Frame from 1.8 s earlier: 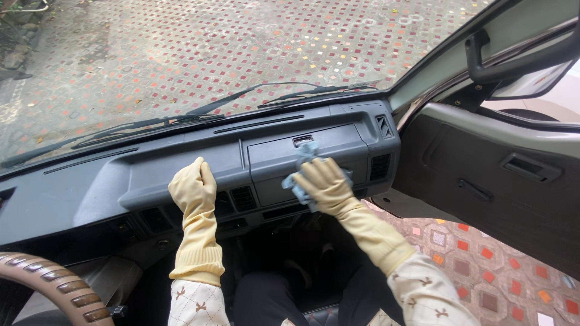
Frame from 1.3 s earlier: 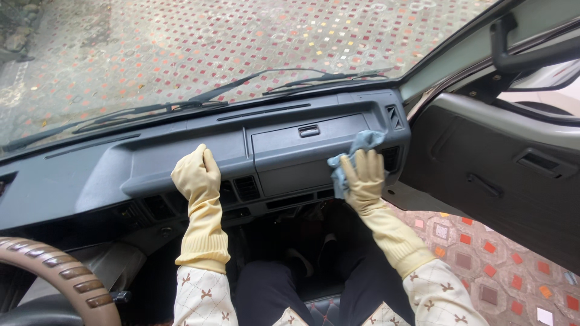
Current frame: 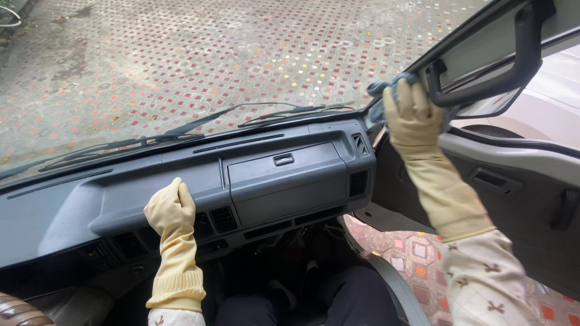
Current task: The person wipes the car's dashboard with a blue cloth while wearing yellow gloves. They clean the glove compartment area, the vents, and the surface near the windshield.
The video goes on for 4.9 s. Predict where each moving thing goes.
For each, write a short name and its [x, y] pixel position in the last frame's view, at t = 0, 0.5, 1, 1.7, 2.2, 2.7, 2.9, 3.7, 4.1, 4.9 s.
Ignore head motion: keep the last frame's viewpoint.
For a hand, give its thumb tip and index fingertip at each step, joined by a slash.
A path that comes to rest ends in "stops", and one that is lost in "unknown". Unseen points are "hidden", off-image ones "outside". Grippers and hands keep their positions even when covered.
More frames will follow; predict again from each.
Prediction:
blue cloth: [390, 95] [394, 95] [446, 31] [347, 98] [289, 94] [292, 80] [288, 31] [227, 123] [177, 112] [134, 64]
left hand: [182, 184]/[179, 178] [183, 184]/[179, 178] [179, 184]/[181, 200] [178, 183]/[181, 201] [182, 183]/[179, 177] stops
right hand: [389, 96]/[384, 90] [399, 108]/[385, 93] [380, 69]/outside [326, 123]/[354, 111] [274, 97]/[275, 100] [287, 101]/[282, 104] [251, 69]/[248, 66] [227, 130]/[219, 133] [174, 115]/[160, 110] [144, 98]/[109, 88]

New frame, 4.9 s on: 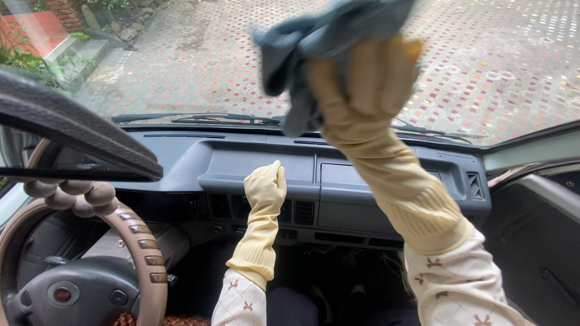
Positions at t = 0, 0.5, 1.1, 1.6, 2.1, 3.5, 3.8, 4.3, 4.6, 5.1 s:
blue cloth: [322, 50] [321, 139] [232, 87] [285, 138] [291, 158] [210, 129] [80, 65] [220, 132] [171, 103] [313, 124]
left hand: [283, 166]/[280, 162] [282, 167]/[280, 161] [280, 168]/[278, 173] [283, 170]/[278, 168] [306, 156]/[279, 134] [198, 125]/[178, 125] [132, 80]/[68, 82] [212, 122]/[193, 121] [162, 93]/[143, 102] [319, 142]/[325, 136]
right hand: [314, 83]/[295, 67] [309, 148]/[298, 142] [222, 96]/[227, 88] [285, 150]/[268, 137] [299, 169]/[297, 130] [392, 173]/[400, 160] [395, 173]/[402, 160] stops

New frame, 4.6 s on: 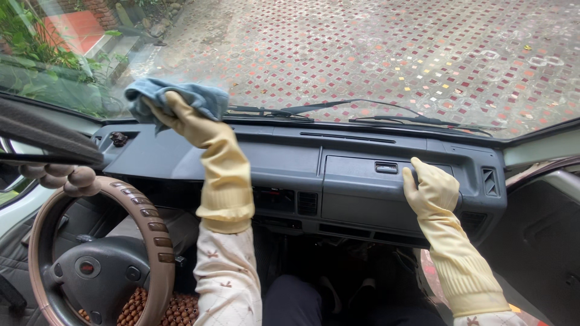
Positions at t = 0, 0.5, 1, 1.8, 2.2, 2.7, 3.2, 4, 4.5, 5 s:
blue cloth: [179, 100] [316, 120] [256, 56] [216, 35] [390, 110] [281, 39] [400, 126] [235, 142] [322, 146] [214, 144]
left hand: [170, 90]/[155, 99] [321, 139]/[327, 133] [331, 75]/[295, 59] [327, 103]/[343, 99] [404, 119]/[416, 113] [335, 86]/[287, 54] [427, 140]/[433, 128] [256, 139]/[247, 129] [343, 163]/[341, 149] [239, 150]/[230, 139]

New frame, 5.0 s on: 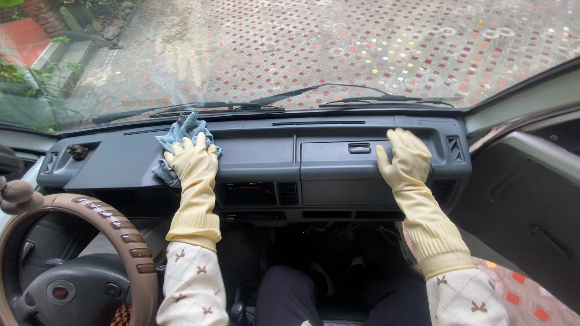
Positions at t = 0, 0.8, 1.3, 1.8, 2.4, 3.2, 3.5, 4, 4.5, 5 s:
blue cloth: [185, 142] [292, 137] [188, 140] [220, 143] [271, 131] [199, 142] [229, 144] [292, 146] [218, 134] [318, 127]
left hand: [212, 145]/[201, 136] [311, 160]/[306, 138] [214, 150]/[195, 140] [250, 150]/[234, 140] [290, 144]/[281, 127] [221, 147]/[205, 150] [251, 152]/[235, 149] [308, 164]/[293, 144] [221, 126]/[204, 122] [341, 141]/[339, 118]

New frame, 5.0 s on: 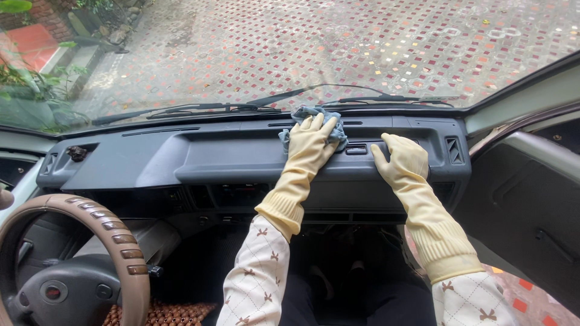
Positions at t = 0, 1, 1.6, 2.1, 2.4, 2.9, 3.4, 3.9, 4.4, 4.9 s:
blue cloth: [314, 129] [236, 119] [319, 134] [254, 156] [265, 151] [191, 150] [274, 153] [223, 146] [268, 159] [284, 155]
left hand: [338, 143]/[335, 119] [232, 111]/[218, 112] [322, 125]/[320, 116] [260, 162]/[253, 132] [286, 163]/[275, 144] [209, 152]/[198, 144] [285, 163]/[268, 146] [233, 147]/[218, 137] [275, 171]/[261, 149] [286, 176]/[275, 147]

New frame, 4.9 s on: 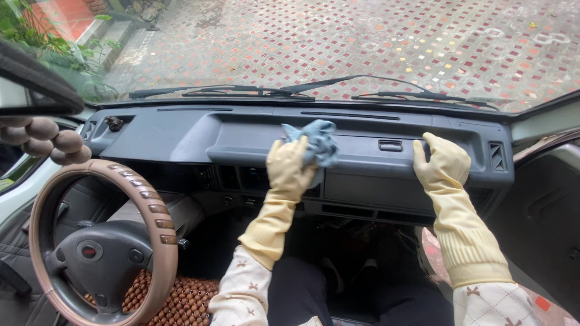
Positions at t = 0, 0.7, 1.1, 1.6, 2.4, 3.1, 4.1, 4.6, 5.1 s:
blue cloth: [313, 145] [288, 125] [411, 150] [371, 133] [359, 110] [498, 96] [552, 27] [439, 100] [394, 76]
left hand: [314, 167]/[306, 136] [305, 133]/[292, 121] [419, 146]/[413, 120] [316, 131]/[303, 109] [310, 138]/[302, 129] stops
right hand: [417, 143]/[426, 134] [415, 143]/[423, 135] [427, 140]/[432, 129] [419, 142]/[432, 126] [347, 131]/[332, 121] [505, 114]/[497, 85] [530, 60]/[570, 8] [439, 112]/[431, 89] [372, 80]/[368, 77]

